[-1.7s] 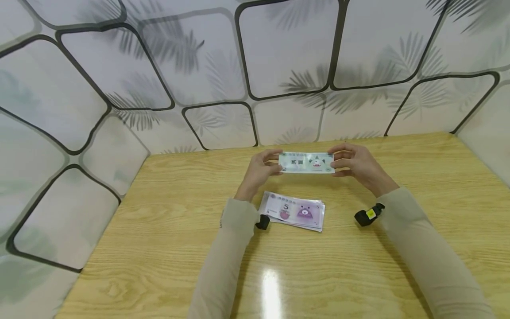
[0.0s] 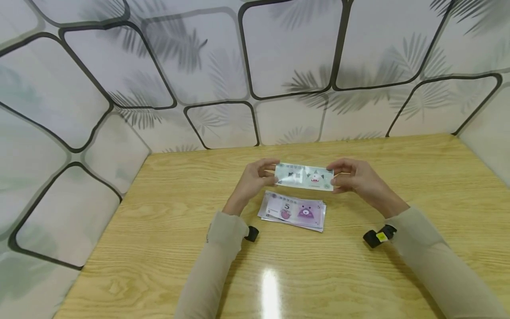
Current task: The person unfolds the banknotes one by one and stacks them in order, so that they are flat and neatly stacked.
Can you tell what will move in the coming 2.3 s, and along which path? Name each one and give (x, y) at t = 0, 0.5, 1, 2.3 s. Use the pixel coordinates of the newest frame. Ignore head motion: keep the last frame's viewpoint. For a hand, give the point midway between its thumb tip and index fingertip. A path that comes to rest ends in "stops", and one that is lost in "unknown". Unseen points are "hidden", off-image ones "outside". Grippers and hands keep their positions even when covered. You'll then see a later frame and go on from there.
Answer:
right hand: (329, 175) (326, 181) (324, 187) unknown

